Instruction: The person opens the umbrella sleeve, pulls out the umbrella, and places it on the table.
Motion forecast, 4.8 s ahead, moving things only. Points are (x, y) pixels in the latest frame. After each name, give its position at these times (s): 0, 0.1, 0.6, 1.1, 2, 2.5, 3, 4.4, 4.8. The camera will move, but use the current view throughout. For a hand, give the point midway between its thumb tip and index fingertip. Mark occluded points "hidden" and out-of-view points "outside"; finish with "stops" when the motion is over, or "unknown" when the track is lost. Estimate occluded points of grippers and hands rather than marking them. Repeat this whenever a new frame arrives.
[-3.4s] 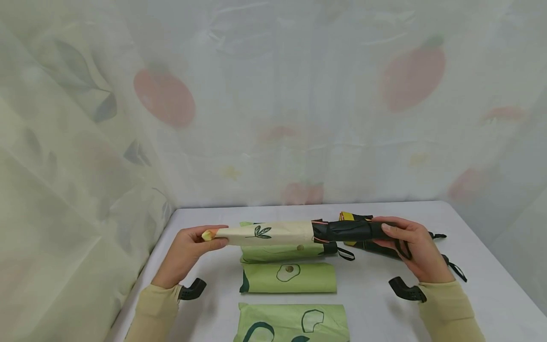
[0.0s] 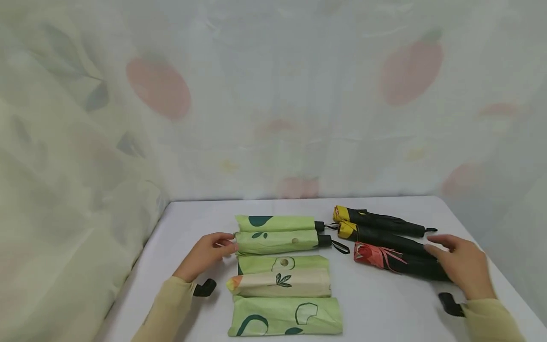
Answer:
green umbrella sleeve with small leaves: (277, 241) (277, 241) (277, 242) (276, 242) (272, 222) stops
black and green folding umbrella: (324, 240) (324, 240) (323, 241) (323, 240) (327, 220) stops
left hand: (231, 243) (231, 242) (236, 250) (235, 250) (229, 223) (235, 228) (235, 229) (232, 228) (231, 227)
right hand: (420, 244) (385, 233) (320, 243) (318, 241) (322, 217) (321, 217) (323, 216) (331, 215) (333, 213)

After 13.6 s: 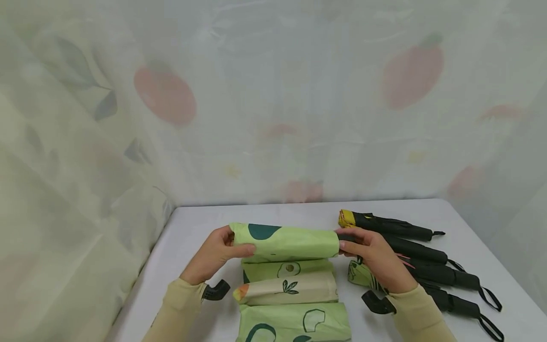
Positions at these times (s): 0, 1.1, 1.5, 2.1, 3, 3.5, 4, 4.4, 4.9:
green umbrella sleeve with dark patch: (285, 242) (285, 241) (285, 240) (283, 238) (281, 236) (280, 236) (277, 235) stops
left hand: (247, 244) (247, 242) (247, 241) (246, 239) (244, 240) (243, 238) (240, 237) stops
right hand: (333, 238) (337, 234) (339, 233) (341, 231) (346, 229) (349, 227) (353, 226) (355, 225) (359, 225)

